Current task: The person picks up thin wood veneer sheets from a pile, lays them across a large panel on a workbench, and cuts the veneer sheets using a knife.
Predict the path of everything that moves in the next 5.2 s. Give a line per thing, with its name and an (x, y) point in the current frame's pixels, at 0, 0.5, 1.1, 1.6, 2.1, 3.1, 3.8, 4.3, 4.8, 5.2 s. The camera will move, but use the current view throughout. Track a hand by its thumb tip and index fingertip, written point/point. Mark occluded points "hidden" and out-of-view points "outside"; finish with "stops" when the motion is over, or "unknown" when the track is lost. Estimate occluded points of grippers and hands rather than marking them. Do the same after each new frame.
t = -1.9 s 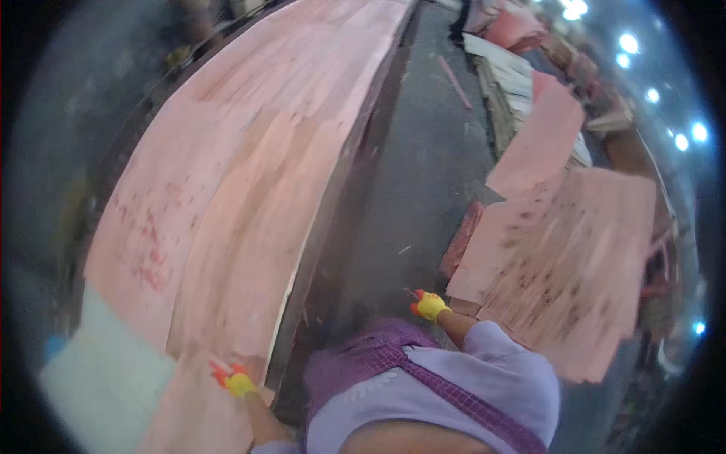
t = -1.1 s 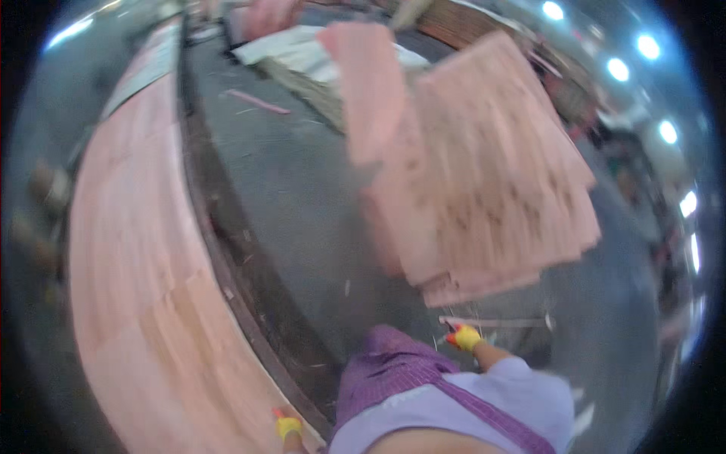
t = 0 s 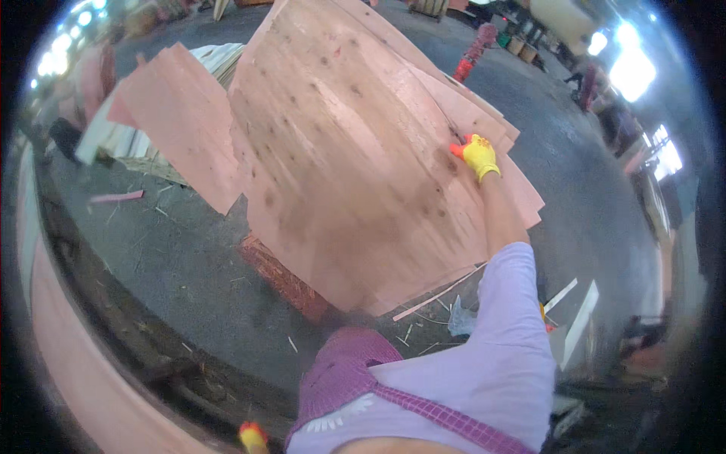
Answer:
utility knife: (457, 135) (400, 161) (333, 258) (310, 300) (342, 313) (390, 289) outside hidden (416, 451) outside
wide knotty veneer sheet: (352, 170) (317, 182) (304, 194) (271, 219) (275, 230) (205, 237) hidden hidden outside hidden
left hand: (245, 425)/(249, 425) (244, 388)/(237, 382) (249, 260)/(250, 249) (251, 260)/(255, 254) (247, 278)/(252, 270) (251, 276)/(250, 276) unknown
right hand: (454, 148)/(464, 139) (409, 175)/(413, 159) (336, 268)/(334, 248) (326, 308)/(320, 299) (360, 322)/(351, 302) (398, 291)/(373, 280) outside unknown

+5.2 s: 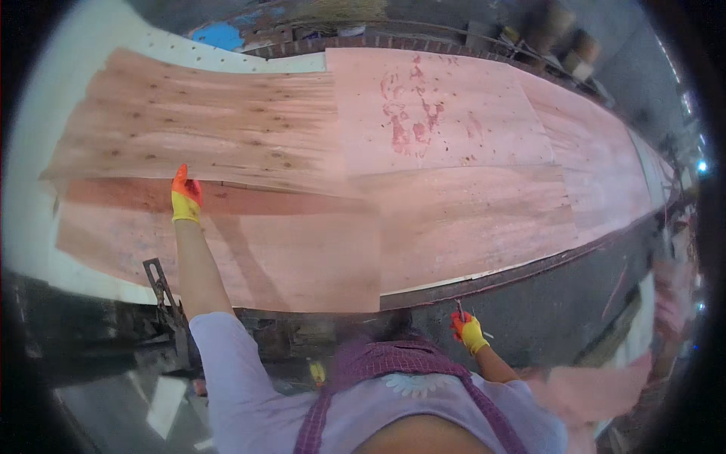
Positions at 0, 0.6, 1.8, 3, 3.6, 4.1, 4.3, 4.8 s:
utility knife: (461, 311) (444, 262) (343, 175) (364, 88) (340, 131) (339, 75) (349, 102) (325, 135)
wide knotty veneer sheet: (204, 127) (216, 133) (207, 128) (243, 100) (220, 111) (223, 104) (225, 102) (193, 116)
left hand: (181, 168)/(181, 168) (191, 171)/(191, 170) (167, 189)/(162, 188) (168, 161)/(169, 158) (147, 180)/(148, 182) (167, 175)/(169, 171) (167, 174)/(169, 170) (160, 178)/(161, 177)
right hand: (456, 318)/(455, 319) (435, 268)/(436, 260) (332, 196)/(330, 191) (354, 102)/(345, 101) (328, 143)/(321, 145) (331, 92)/(329, 87) (339, 115)/(338, 108) (325, 141)/(331, 134)

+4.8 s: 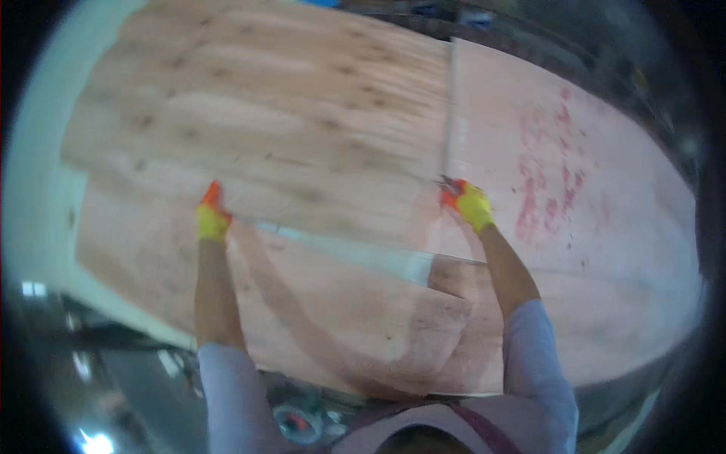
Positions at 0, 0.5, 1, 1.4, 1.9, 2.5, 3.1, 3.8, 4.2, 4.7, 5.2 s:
utility knife: (449, 185) (459, 328) (467, 371) (446, 395) (449, 441) (488, 438) (425, 424) (402, 376) (395, 353) (384, 344) (382, 253)
wide knotty veneer sheet: (261, 113) (306, 192) (306, 192) (306, 192) (306, 192) (306, 192) (306, 192) (306, 192) (306, 192) (306, 192) (316, 177)
pale pink veneer sheet with gray smudges: (267, 295) (274, 268) (280, 265) (285, 294) (312, 309) (312, 309) (303, 291) (326, 289) (333, 285) stops
left hand: (209, 188)/(213, 182) (226, 297)/(195, 306) (252, 321)/(239, 320) (242, 335)/(244, 323) (297, 378)/(271, 367) (276, 403)/(258, 391) (244, 310)/(233, 304) (242, 302)/(247, 295) (269, 313)/(276, 320) (277, 227)/(284, 227) (260, 196)/(265, 196)
right hand: (448, 196)/(458, 185) (446, 336)/(447, 329) (457, 379)/(466, 369) (439, 398)/(452, 389) (449, 441)/(463, 434) (484, 436)/(492, 431) (414, 424)/(419, 417) (387, 369)/(383, 374) (385, 351)/(381, 356) (374, 346)/(374, 340) (381, 249)/(386, 241)

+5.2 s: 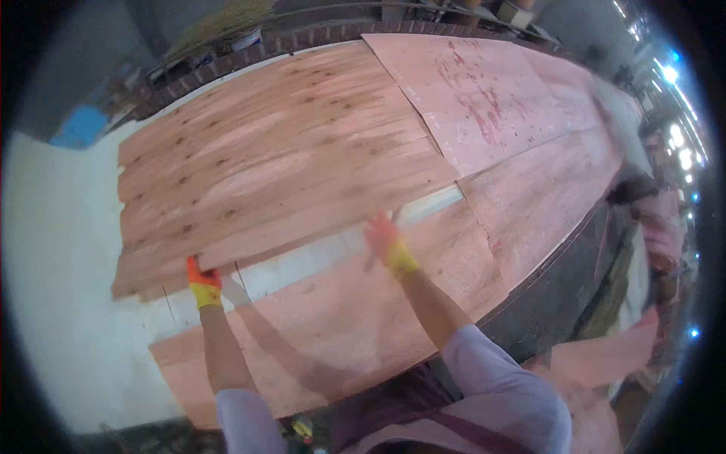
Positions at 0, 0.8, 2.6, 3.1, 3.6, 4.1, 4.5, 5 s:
utility knife: (383, 233) (391, 195) (280, 442) (300, 447) (374, 402) (361, 401) (355, 361) (368, 349)
wide knotty veneer sheet: (272, 165) (258, 173) (232, 188) stops
pale pink veneer sheet with gray smudges: (340, 323) (340, 323) (340, 323) (340, 335) (337, 327) (333, 309) (334, 305) (328, 304)
left hand: (191, 260)/(197, 257) (198, 265)/(200, 262) (135, 427)/(142, 423) (149, 417)/(134, 423) (194, 396)/(194, 387) (162, 375)/(161, 362) (169, 349)/(167, 342) (179, 342)/(178, 340)
right hand: (382, 227)/(378, 219) (367, 192)/(376, 193) (271, 444)/(276, 440) (286, 449)/(295, 440) (362, 402)/(369, 398) (351, 397)/(343, 386) (341, 362)/(351, 356) (364, 351)/(354, 351)

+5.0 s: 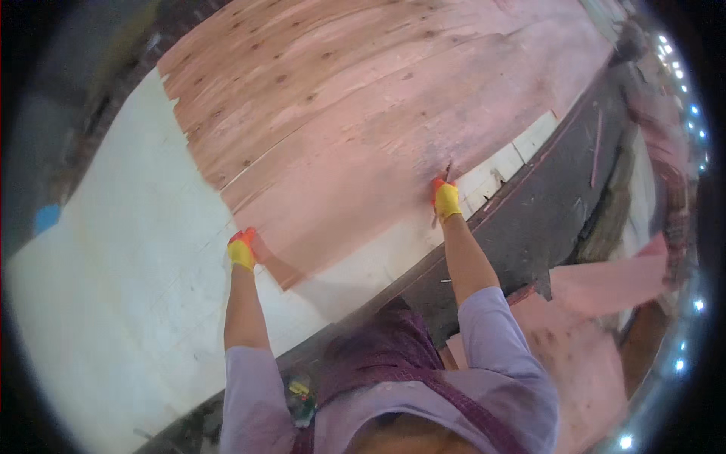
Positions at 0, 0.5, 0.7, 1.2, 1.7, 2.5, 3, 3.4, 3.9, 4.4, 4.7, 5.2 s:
utility knife: (446, 176) (431, 170) (447, 174) (450, 171) (428, 165) (473, 333) (493, 361) (559, 299) (590, 289) (649, 251) (654, 242) (657, 292)
pale pink veneer sheet with gray smudges: (386, 159) (390, 149) (403, 149) (385, 152) (372, 153) (402, 125) (461, 42) stops
bunch of pink veneer offcuts: (607, 284) (607, 284) (607, 284) (607, 284) (607, 284) (607, 284) (607, 284) (607, 284) (607, 284) (607, 284) (616, 269) (625, 295)
left hand: (250, 230)/(246, 233) (242, 241)/(239, 241) (251, 232)/(250, 236) (255, 235)/(256, 245) (325, 266)/(324, 246) (331, 232)/(327, 211) (405, 242)/(408, 225) (483, 184)/(482, 171) (589, 187)/(593, 178) (637, 219)/(641, 215) (649, 223)/(654, 218) (635, 213)/(634, 207)
right hand: (443, 177)/(432, 182) (423, 178)/(430, 182) (434, 183)/(436, 183) (434, 179)/(439, 188) (421, 169)/(428, 181) (462, 340)/(461, 333) (489, 360)/(488, 358) (557, 297)/(557, 293) (590, 287)/(587, 284) (647, 252)/(651, 250) (654, 248)/(655, 244) (657, 293)/(659, 290)

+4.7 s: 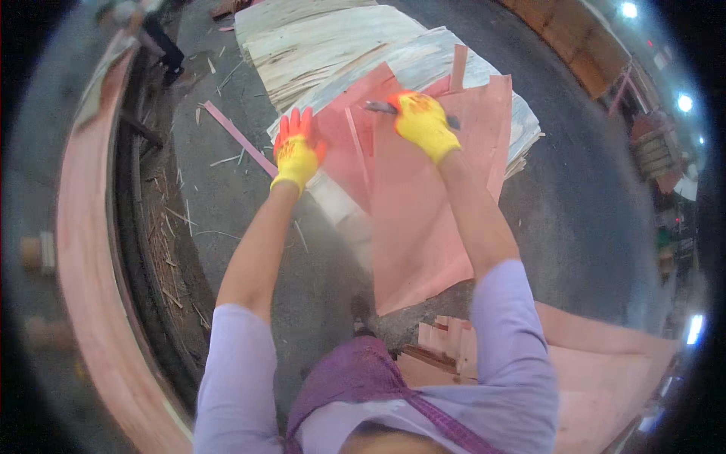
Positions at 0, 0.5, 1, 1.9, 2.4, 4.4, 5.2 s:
utility knife: (386, 109) (532, 250) (546, 288) (309, 140) (284, 352) (223, 419) (236, 440)
narrow deep pink veneer sheet: (346, 148) (356, 204) (320, 306) (175, 440) (182, 406) outside outside
bunch of pink veneer offcuts: (437, 193) (490, 226) (496, 257) (369, 256) (333, 288) (333, 288) hidden
left hand: (321, 141)/(311, 113) (284, 206)/(276, 196) (240, 334)/(231, 333) (149, 406)/(136, 394) (123, 407)/(112, 392) outside outside
right hand: (406, 115)/(396, 103) (534, 248)/(529, 238) (545, 290)/(545, 283) (295, 146)/(291, 129) (294, 366)/(285, 349) (221, 427)/(207, 414) (209, 436)/(212, 434)

